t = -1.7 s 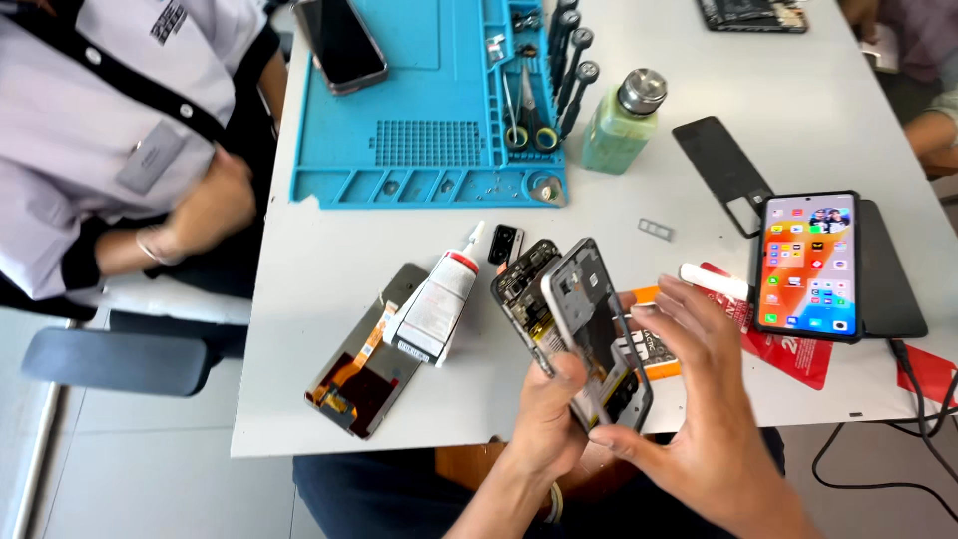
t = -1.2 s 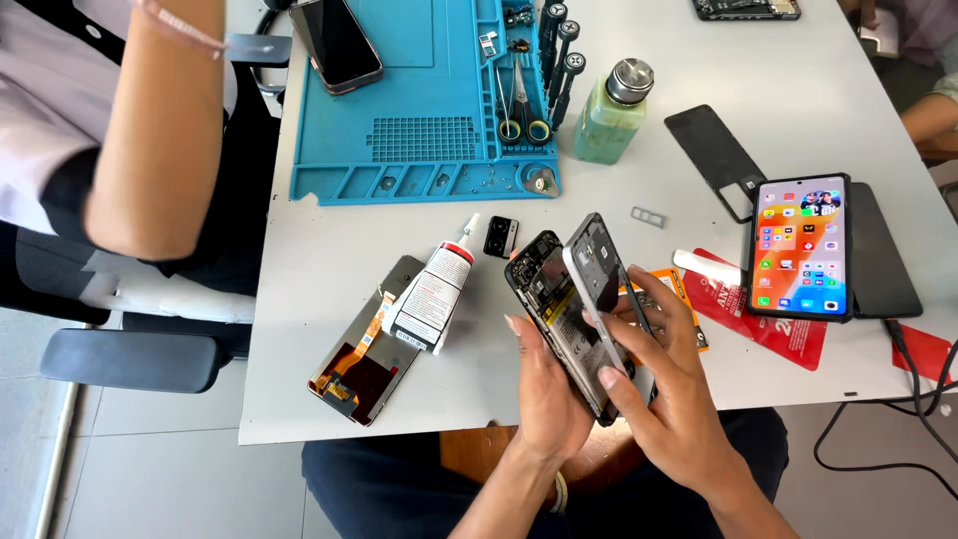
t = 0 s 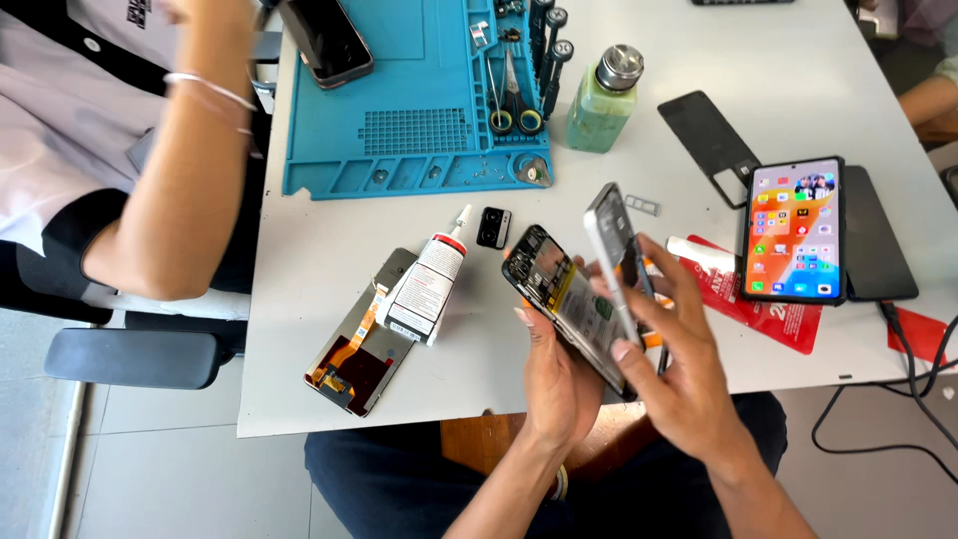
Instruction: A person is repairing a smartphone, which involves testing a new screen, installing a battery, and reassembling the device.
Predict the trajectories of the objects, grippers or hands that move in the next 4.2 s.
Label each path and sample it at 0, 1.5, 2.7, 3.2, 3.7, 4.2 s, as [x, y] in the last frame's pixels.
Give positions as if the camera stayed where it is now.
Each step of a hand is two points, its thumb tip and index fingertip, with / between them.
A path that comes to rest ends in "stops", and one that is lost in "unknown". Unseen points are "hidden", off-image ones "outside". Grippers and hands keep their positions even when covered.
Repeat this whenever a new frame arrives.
opened smartphone body with battery: [569, 307] [597, 314] [592, 321] [589, 335] stops
gray phone midframe with black flap: [624, 277] [615, 285] [595, 299] [584, 305] [587, 304] [576, 312]
left hand: [522, 308]/[591, 258] [575, 381]/[526, 261] [571, 377]/[531, 251] [566, 353]/[529, 252] [568, 352]/[532, 264] [552, 357]/[517, 276]
right hand: [617, 341]/[602, 284] [639, 361]/[621, 277] [625, 366]/[615, 283] [605, 368]/[582, 329] [606, 350]/[583, 324] [595, 354]/[570, 341]

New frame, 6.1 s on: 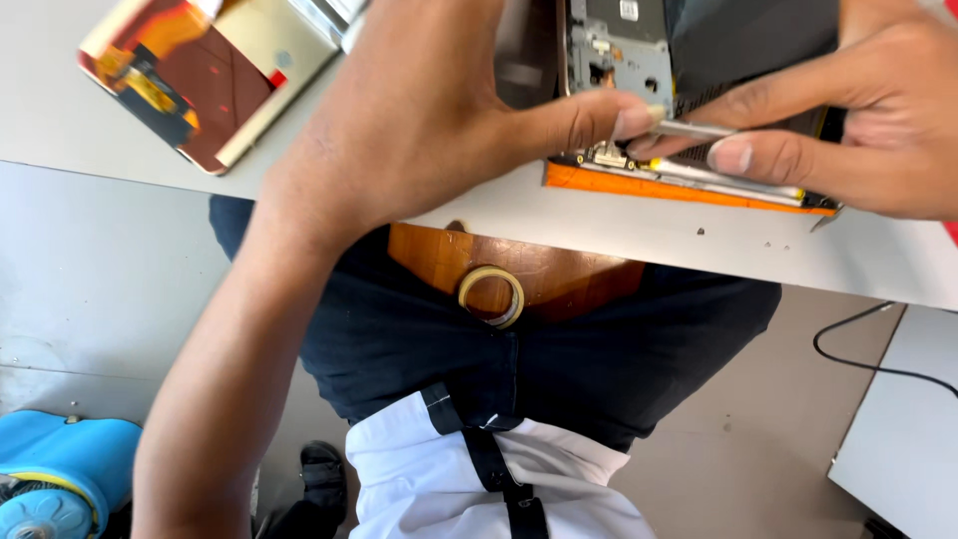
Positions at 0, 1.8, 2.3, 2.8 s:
gray phone midframe with black flap: [696, 60] [690, 98] [692, 109] [678, 101]
right hand: [703, 145]/[646, 136] [699, 214]/[661, 141] [713, 227]/[670, 138] [717, 200]/[651, 122]

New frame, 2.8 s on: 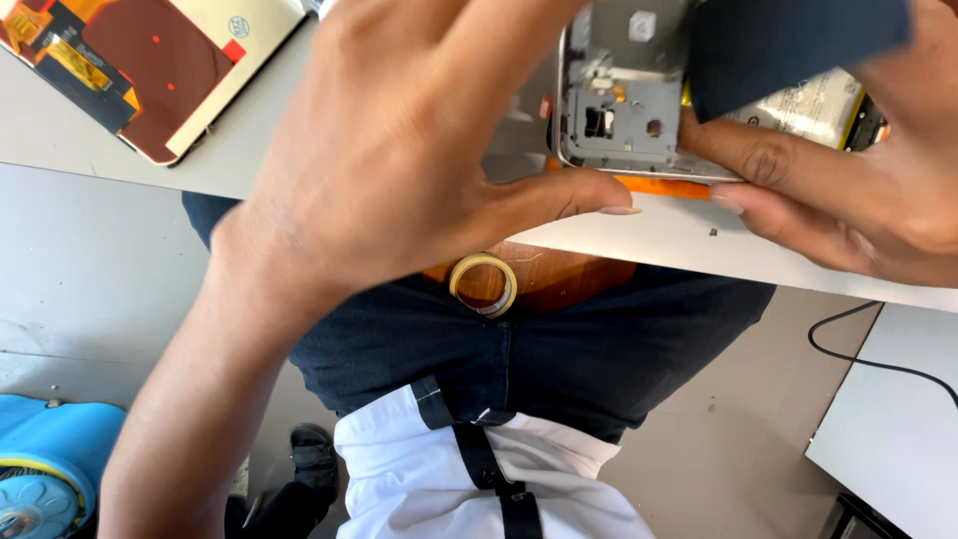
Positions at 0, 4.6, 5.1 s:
gray phone midframe with black flap: [704, 82] [703, 97] [729, 59]
right hand: [742, 194]/[672, 106] [716, 209]/[676, 137] [746, 215]/[689, 129]

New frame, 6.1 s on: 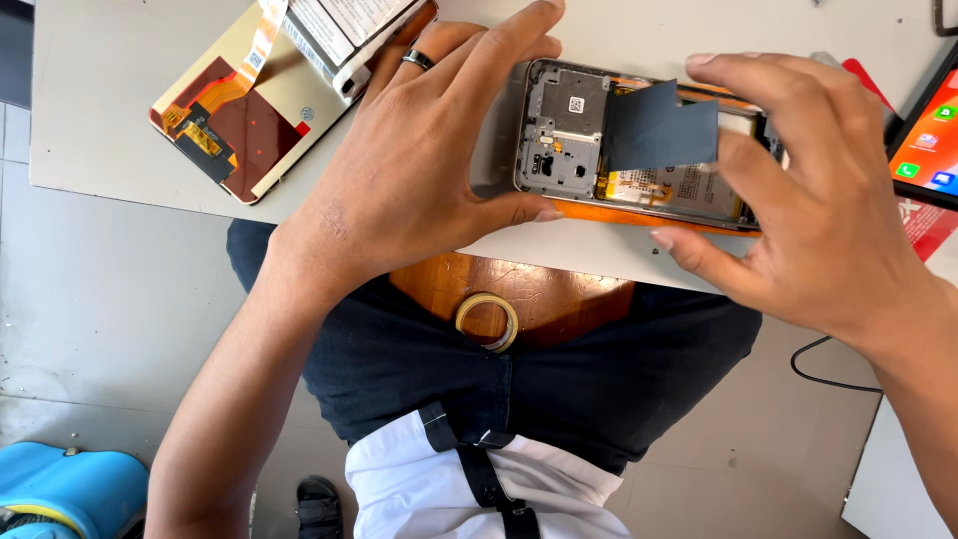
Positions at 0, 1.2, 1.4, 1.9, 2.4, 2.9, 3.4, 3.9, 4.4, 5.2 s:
opened smartphone body with battery: [653, 162] [653, 162] [653, 162] [653, 162] [653, 162] [655, 155] [653, 162] [735, 96] [747, 90] [779, 113]
gray phone midframe with black flap: [641, 142] [641, 125] [632, 129] [641, 137] [660, 135] [653, 148] [651, 152] [736, 69] [742, 75] [771, 98]
left hand: [560, 216]/[549, 11] [574, 193]/[555, 14] [573, 193]/[553, 9] [577, 188]/[561, 39] [577, 202]/[556, 4] [569, 238]/[564, 11] [487, 113]/[476, 57] [583, 101]/outside [561, 73]/outside [609, 82]/[657, 32]
right hand: [652, 221]/[706, 159] [684, 159]/[618, 168] [667, 169]/[630, 180] [710, 118]/[750, 147] [685, 171]/[707, 81] [673, 240]/[703, 69] [658, 235]/[662, 67] [704, 187]/outside [678, 194]/outside [709, 192]/outside

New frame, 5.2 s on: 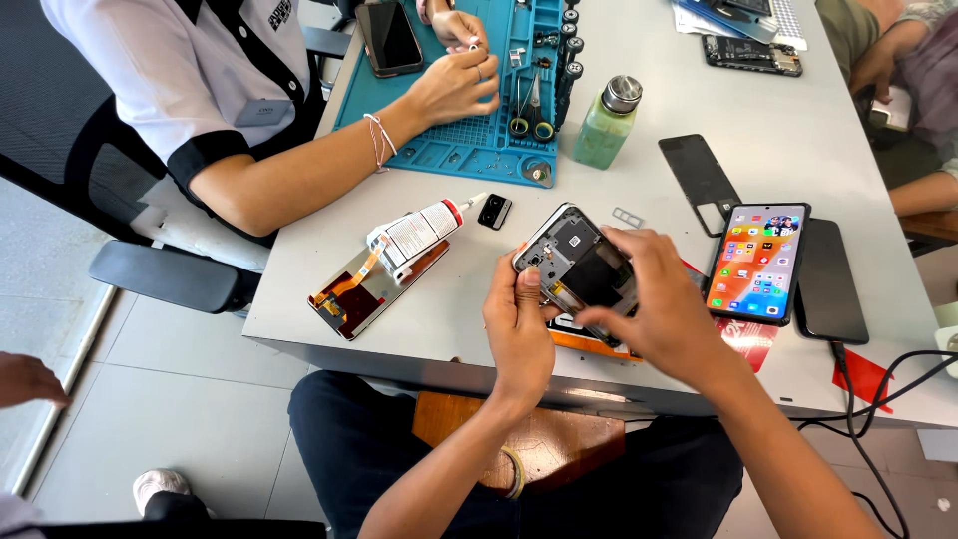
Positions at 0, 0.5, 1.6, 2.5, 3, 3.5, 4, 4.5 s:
opened smartphone body with battery: [587, 275] [612, 292] [576, 246] [595, 252] [591, 268] [588, 277] [590, 282] [622, 268]
gray phone midframe with black flap: [587, 271] [611, 287] [572, 243] [590, 246] [587, 263] [585, 272] [588, 277] [621, 264]
orange LCD label card: [587, 335] [587, 335] [583, 318] [534, 292] stops
left hand: [523, 270]/[539, 251] [539, 273]/[559, 255] [497, 236]/[509, 216] [552, 246]/[565, 218] [561, 291]/[575, 268] [558, 297]/[574, 277] [554, 301]/[570, 284] [558, 310]/[569, 294]
right hand: [573, 310]/[606, 229] [582, 221]/[584, 223] [643, 292]/[634, 276] [645, 296]/[631, 286] [634, 319]/[619, 307] [622, 305]/[616, 302] [628, 276]/[621, 281] [658, 275]/[651, 273]

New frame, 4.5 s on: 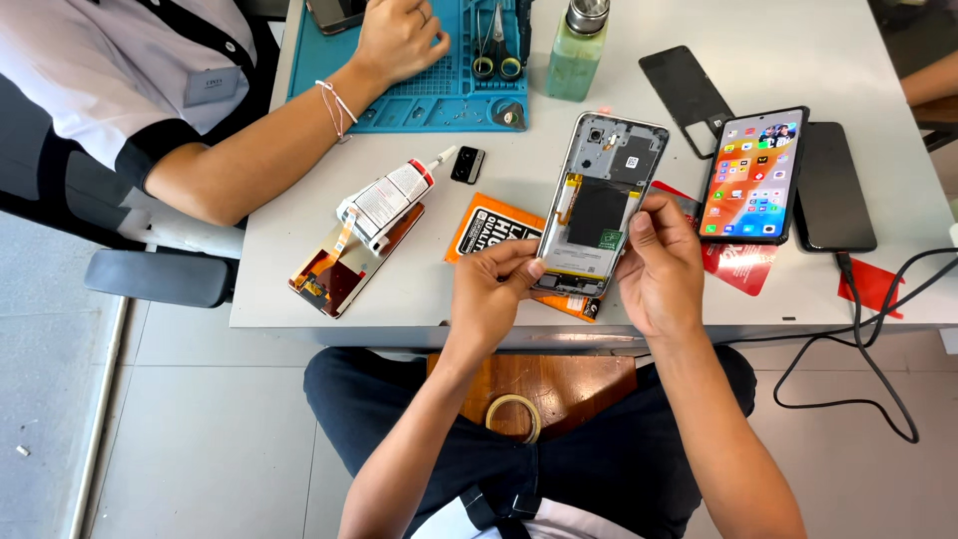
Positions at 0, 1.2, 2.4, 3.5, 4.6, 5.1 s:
opened smartphone body with battery: [599, 208] [637, 209] [563, 224] [611, 197] [629, 200] [620, 204]
gray phone midframe with black flap: [600, 204] [649, 211] [561, 217] [614, 190] [633, 191] [624, 195]
left hand: [540, 261]/[549, 243] [599, 286]/[591, 278] [587, 266]/[583, 237] [639, 259]/[537, 182] [639, 226]/[633, 228] [630, 226]/[626, 227]
right hand: [640, 210]/[633, 209] [619, 206]/[614, 196] [590, 246]/[592, 224] [651, 220]/[620, 191] [652, 218]/[645, 179] [652, 214]/[647, 177]

